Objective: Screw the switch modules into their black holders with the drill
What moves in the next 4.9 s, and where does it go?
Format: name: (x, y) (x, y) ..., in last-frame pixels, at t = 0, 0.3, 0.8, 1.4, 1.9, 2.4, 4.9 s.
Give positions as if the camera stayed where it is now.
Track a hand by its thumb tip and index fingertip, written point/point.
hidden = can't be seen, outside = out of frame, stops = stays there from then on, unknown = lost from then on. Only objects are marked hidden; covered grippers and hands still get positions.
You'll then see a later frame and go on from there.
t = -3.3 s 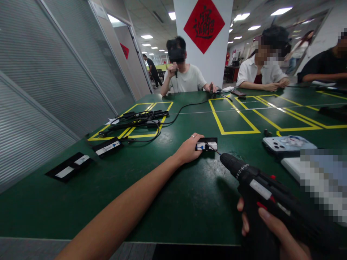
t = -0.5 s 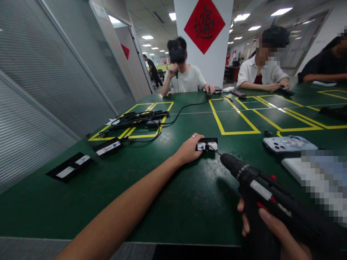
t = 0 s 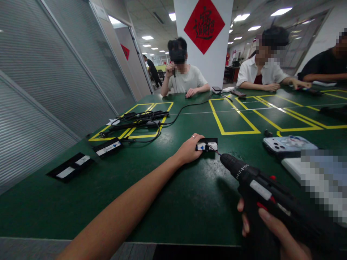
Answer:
left hand: (201, 150)/(207, 140) (201, 149)/(207, 140) (201, 150)/(207, 140) (201, 150)/(207, 140) (201, 150)/(207, 140) (202, 151)/(206, 139) (221, 169)/(217, 138)

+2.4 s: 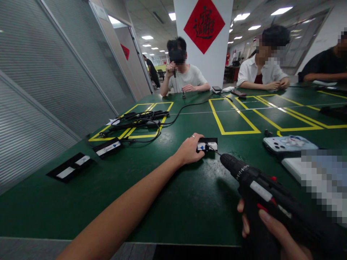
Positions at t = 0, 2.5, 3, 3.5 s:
left hand: (202, 151)/(206, 139) (221, 169)/(217, 138) (213, 161)/(210, 137) (208, 151)/(208, 138)

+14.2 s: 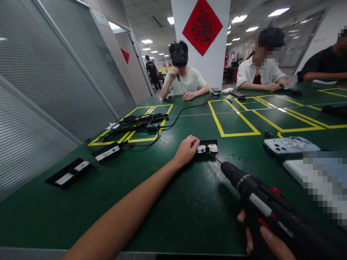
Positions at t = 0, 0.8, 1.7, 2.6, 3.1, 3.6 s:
small black switch module: (207, 149) (207, 150) hidden (161, 144) stops
left hand: (199, 141)/(201, 145) (212, 159)/(212, 145) (210, 157)/(211, 147) (164, 138)/(169, 139) (165, 144)/(166, 144) (191, 151)/(193, 140)

